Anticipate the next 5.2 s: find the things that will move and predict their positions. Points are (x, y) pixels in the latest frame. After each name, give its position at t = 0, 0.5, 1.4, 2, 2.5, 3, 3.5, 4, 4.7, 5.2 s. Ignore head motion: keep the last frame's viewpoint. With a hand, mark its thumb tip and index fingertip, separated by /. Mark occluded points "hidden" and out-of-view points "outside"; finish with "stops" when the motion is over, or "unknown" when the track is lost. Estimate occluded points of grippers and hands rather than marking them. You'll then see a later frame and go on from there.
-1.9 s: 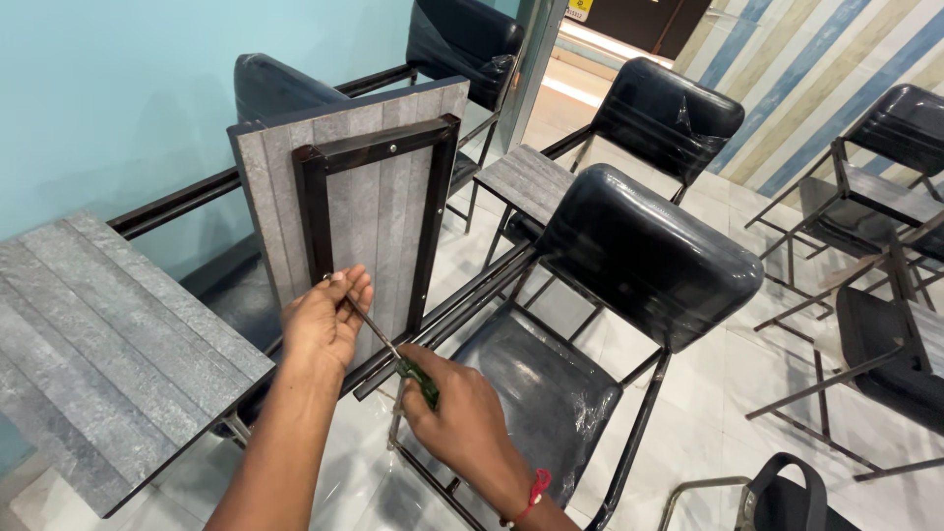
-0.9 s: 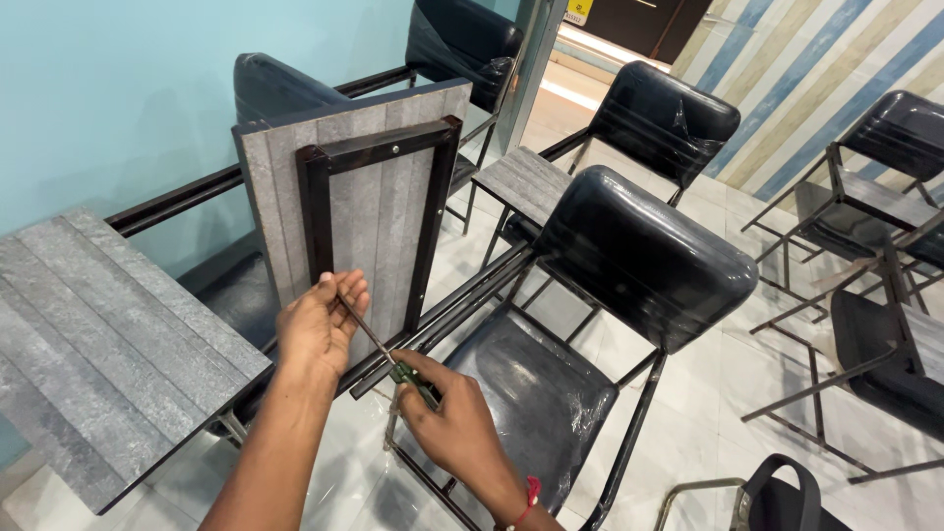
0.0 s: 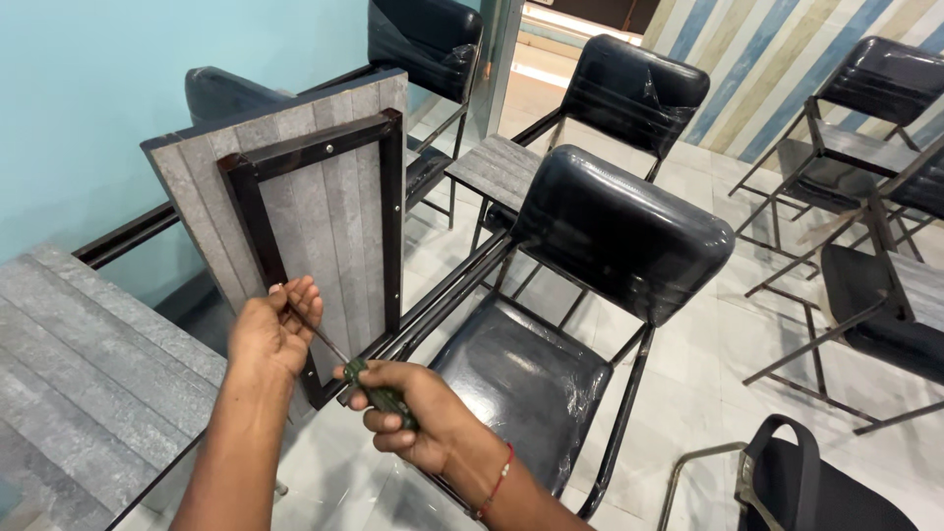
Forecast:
green-handled screwdriver: (348, 366) (338, 368) (345, 367) (360, 352) (365, 340) (362, 338) (357, 343) (361, 353) (367, 365) (396, 349)
left hand: (279, 287)/(297, 283) (272, 283)/(296, 286) (280, 286)/(305, 283) (281, 282)/(295, 285) (277, 285)/(285, 284) (271, 292)/(279, 281) (260, 291)/(275, 285) (267, 297)/(283, 288) (257, 286)/(257, 297) (277, 246)/(191, 237)
right hand: (364, 373)/(338, 375) (343, 394)/(337, 359) (367, 388)/(345, 374) (387, 360)/(354, 365) (387, 350)/(360, 351) (381, 350)/(363, 339) (383, 382)/(369, 341) (385, 363)/(369, 356) (370, 388)/(377, 371) (398, 377)/(402, 363)

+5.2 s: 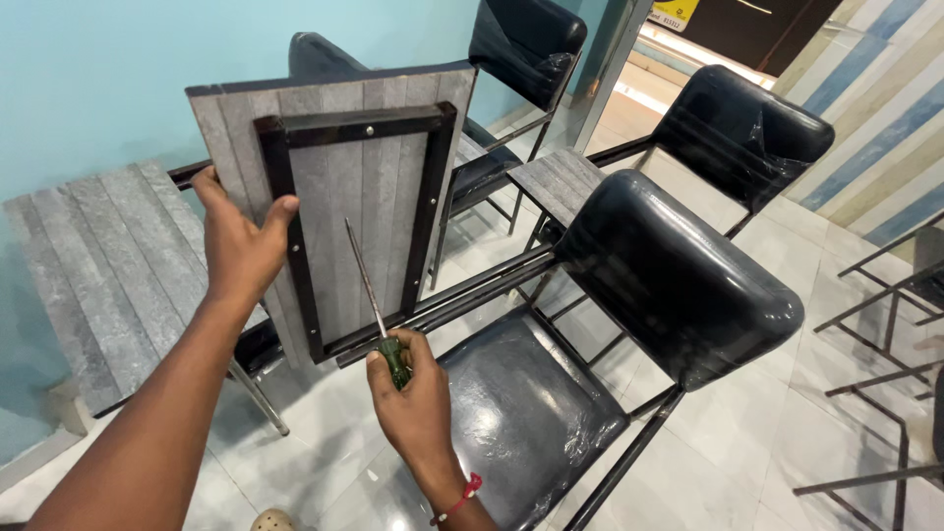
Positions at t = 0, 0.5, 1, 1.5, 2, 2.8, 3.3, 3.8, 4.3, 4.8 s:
green-handled screwdriver: (381, 326) (369, 345) (365, 358) (351, 382) (367, 381) (368, 410) stops
left hand: (300, 198)/(228, 170) (309, 212)/(243, 191) (315, 198)/(235, 167) (315, 289)/(269, 276) (306, 299)/(262, 288) (295, 334)/(271, 333) (330, 348)/(337, 346) (329, 346)/(328, 342) stops
right hand: (373, 354)/(384, 342) (364, 370)/(375, 349) (363, 380)/(366, 364) (352, 405)/(359, 401) (370, 394)/(373, 381) (376, 429)/(369, 408) (377, 427)/(368, 417) stops

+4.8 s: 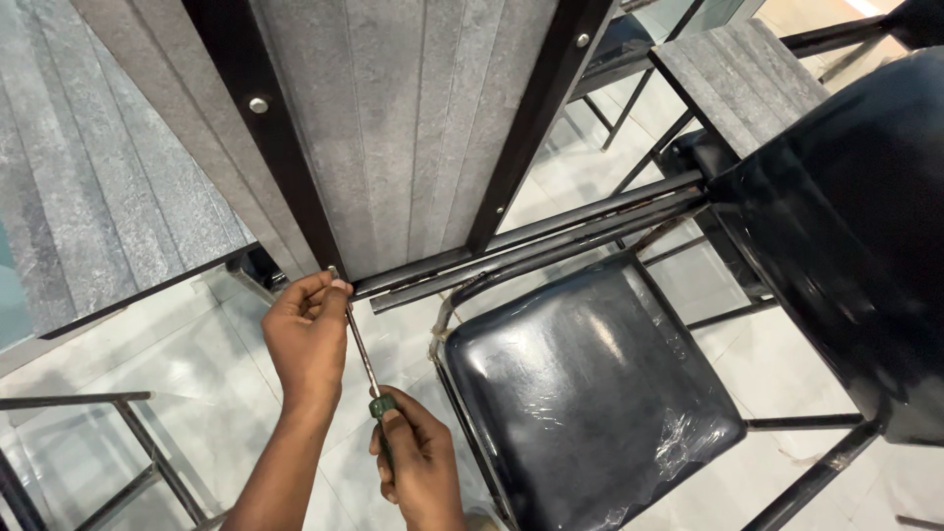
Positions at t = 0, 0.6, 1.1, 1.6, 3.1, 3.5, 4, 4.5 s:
green-handled screwdriver: (375, 389) (377, 386) (374, 385) (384, 381) (350, 374) (352, 372) (341, 383) (333, 381)
left hand: (339, 283)/(338, 275) (339, 272)/(350, 286) (328, 271)/(337, 274) stops
right hand: (387, 412)/(371, 392) (380, 417)/(385, 380) (394, 402)/(362, 401) (389, 419)/(399, 379) (339, 401)/(341, 400) (351, 405)/(350, 392) (360, 400)/(317, 405) (342, 393)/(328, 412)

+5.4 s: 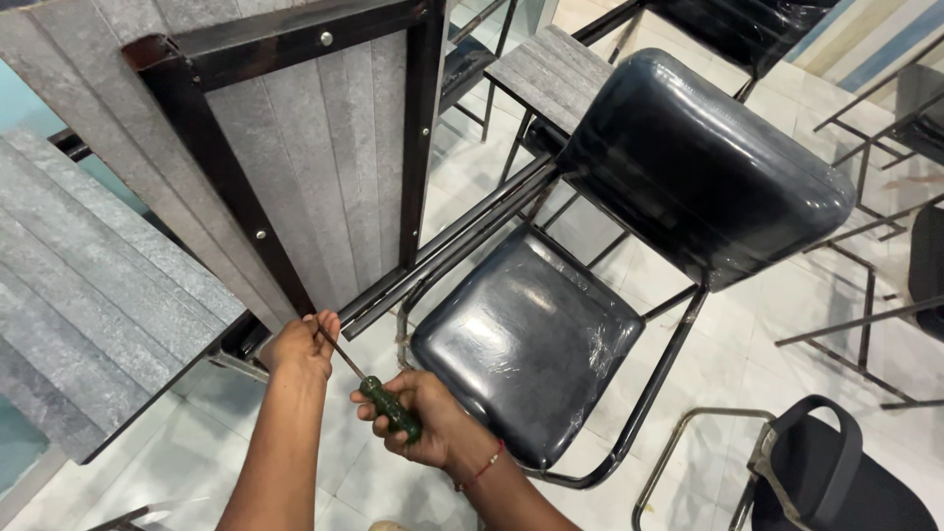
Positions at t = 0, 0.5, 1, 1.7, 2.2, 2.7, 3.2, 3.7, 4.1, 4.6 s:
green-handled screwdriver: (364, 379) (359, 382) (353, 383) (415, 349) (477, 317) (485, 295) (474, 302) (473, 299) (477, 294) (479, 293)
left hand: (309, 320)/(313, 318) (313, 318)/(319, 315) (318, 318)/(325, 315) (364, 277)/(367, 278) (426, 253)/(429, 255) (436, 244)/(441, 245) (429, 245)/(432, 252) (422, 242)/(424, 249) (425, 240)/(426, 246) (417, 244)/(423, 246)
right hand: (390, 381)/(358, 398) (367, 404)/(377, 383) (368, 404)/(372, 412) (422, 368)/(423, 382) (497, 334)/(487, 347) (502, 306)/(498, 312) (495, 305)/(490, 322) (490, 300)/(474, 315) (488, 299)/(481, 306) (496, 292)/(481, 300)

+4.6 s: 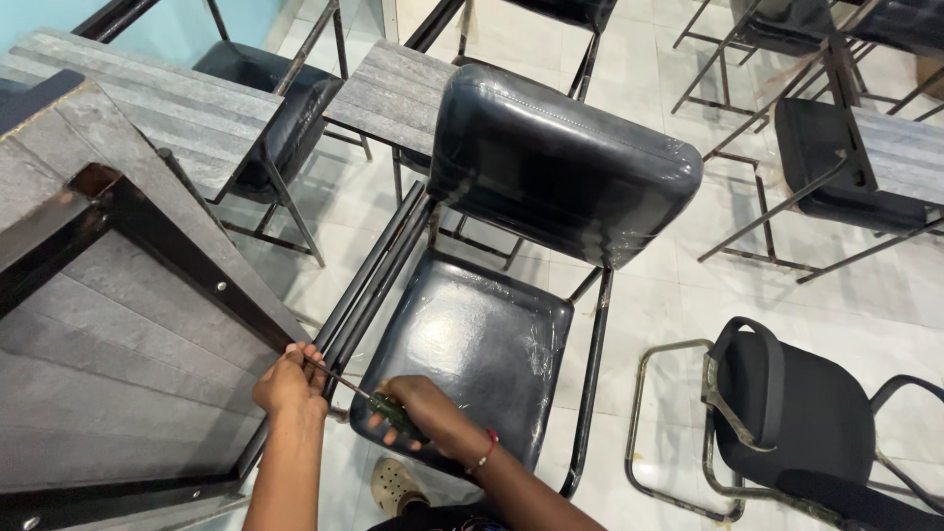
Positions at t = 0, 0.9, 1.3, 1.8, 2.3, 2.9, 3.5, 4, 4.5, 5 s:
left hand: (295, 345)/(303, 344) (287, 347)/(299, 342) (290, 345)/(300, 340) (290, 344)/(298, 338) (288, 345)/(299, 335) (294, 334)/(296, 329) stops
right hand: (385, 389)/(373, 400) (381, 398)/(367, 414) (381, 425)/(379, 403) (381, 389)/(368, 409) (381, 411)/(378, 387) (379, 405)/(378, 397) (378, 394)/(363, 419) (380, 387)/(368, 403) (384, 419)/(377, 394) (384, 419)/(381, 396)

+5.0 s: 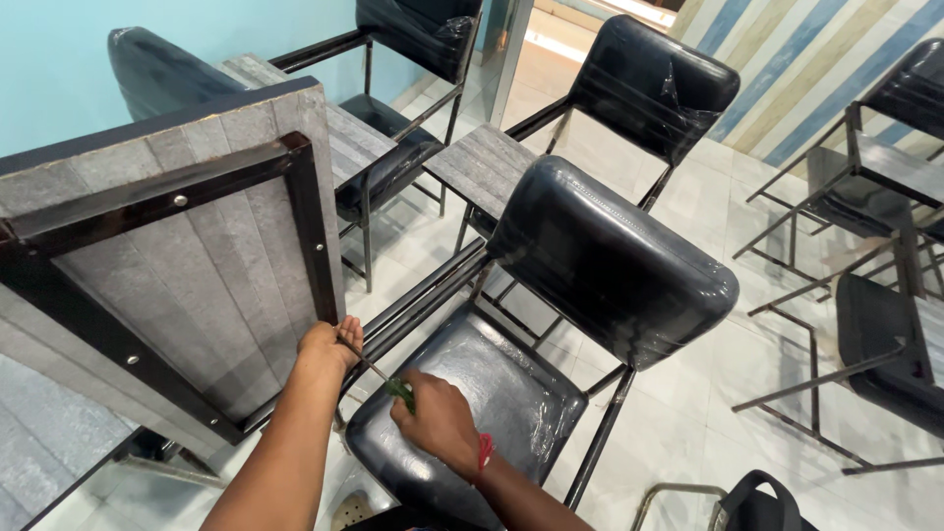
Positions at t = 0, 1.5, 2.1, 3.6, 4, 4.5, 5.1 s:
left hand: (328, 327)/(347, 319) (341, 334)/(351, 329) (346, 334)/(354, 329) (344, 336)/(351, 327) stops
right hand: (401, 403)/(403, 385) (394, 404)/(390, 398) (389, 410)/(393, 385) (395, 391)/(383, 402) (399, 391)/(390, 382) (404, 399)/(394, 376) (404, 390)/(396, 388)

